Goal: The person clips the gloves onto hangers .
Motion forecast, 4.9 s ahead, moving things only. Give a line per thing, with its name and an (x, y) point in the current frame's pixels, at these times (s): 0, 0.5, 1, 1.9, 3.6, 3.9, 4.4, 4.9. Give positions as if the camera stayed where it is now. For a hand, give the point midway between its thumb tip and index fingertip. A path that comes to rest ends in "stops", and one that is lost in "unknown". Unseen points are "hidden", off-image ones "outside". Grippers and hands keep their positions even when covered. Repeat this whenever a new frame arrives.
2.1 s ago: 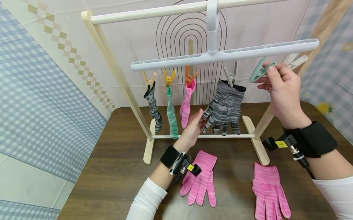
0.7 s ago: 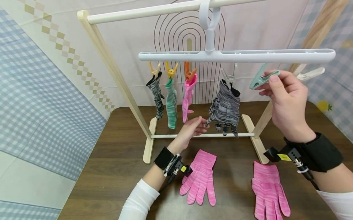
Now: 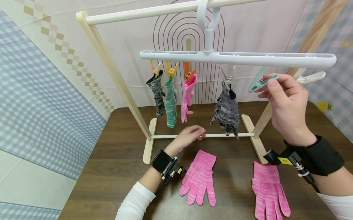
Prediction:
pink knit glove: (200, 177) (200, 177) (200, 177) (200, 177) (202, 181) (202, 181) (204, 180) (210, 171)
left hand: (205, 131) (206, 140) (206, 145) (207, 148) (201, 157) (201, 157) (206, 154) (211, 149)

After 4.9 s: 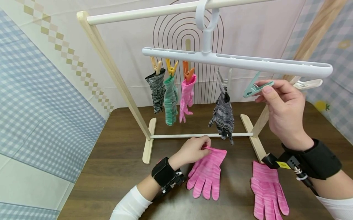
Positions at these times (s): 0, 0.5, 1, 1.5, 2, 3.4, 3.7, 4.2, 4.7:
pink knit glove: (208, 171) (216, 164) (223, 158) (225, 154) (227, 143) (229, 136) (228, 134) (230, 130) (231, 130)
left hand: (209, 149) (213, 147) (218, 146) (217, 140) (219, 130) (220, 120) (219, 118) (220, 114) (222, 112)
right hand: (263, 88) (263, 88) (264, 87) (266, 86) (265, 88) (265, 79) (264, 81) (263, 83) (262, 85)

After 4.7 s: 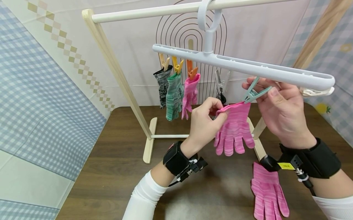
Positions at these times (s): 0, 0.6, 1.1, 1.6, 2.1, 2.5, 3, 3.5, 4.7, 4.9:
right hand: (265, 83) (262, 83) (258, 86) (257, 88) (257, 91) (257, 92) (259, 97) (263, 103) (274, 103) (275, 104)

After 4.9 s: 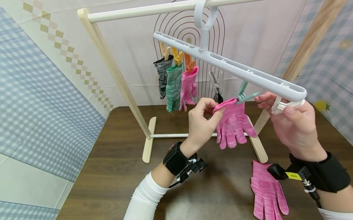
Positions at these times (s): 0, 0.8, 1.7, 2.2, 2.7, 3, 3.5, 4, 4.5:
right hand: (276, 100) (274, 110) (259, 127) (253, 138) (254, 146) (254, 149) (254, 153) (255, 158) (256, 159)

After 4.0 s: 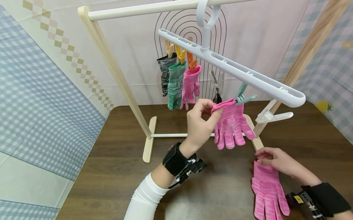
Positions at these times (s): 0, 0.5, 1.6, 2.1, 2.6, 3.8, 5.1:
pink knit glove: (231, 123) (232, 123) (232, 124) (233, 126) (231, 127) (232, 127) (240, 129)
pink knit glove: (268, 190) (268, 190) (268, 190) (268, 191) (268, 192) (268, 195) (276, 197)
right hand: (257, 158) (257, 159) (265, 164) (267, 166) (268, 167) (274, 173) (276, 175)

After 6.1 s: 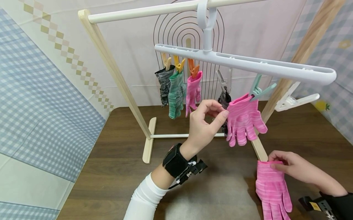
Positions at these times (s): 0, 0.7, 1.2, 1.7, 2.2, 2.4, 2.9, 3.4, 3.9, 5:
left hand: (224, 111) (227, 114) (234, 119) (239, 121) (245, 119) (246, 119) (250, 117) (258, 113) (265, 112) (268, 100)

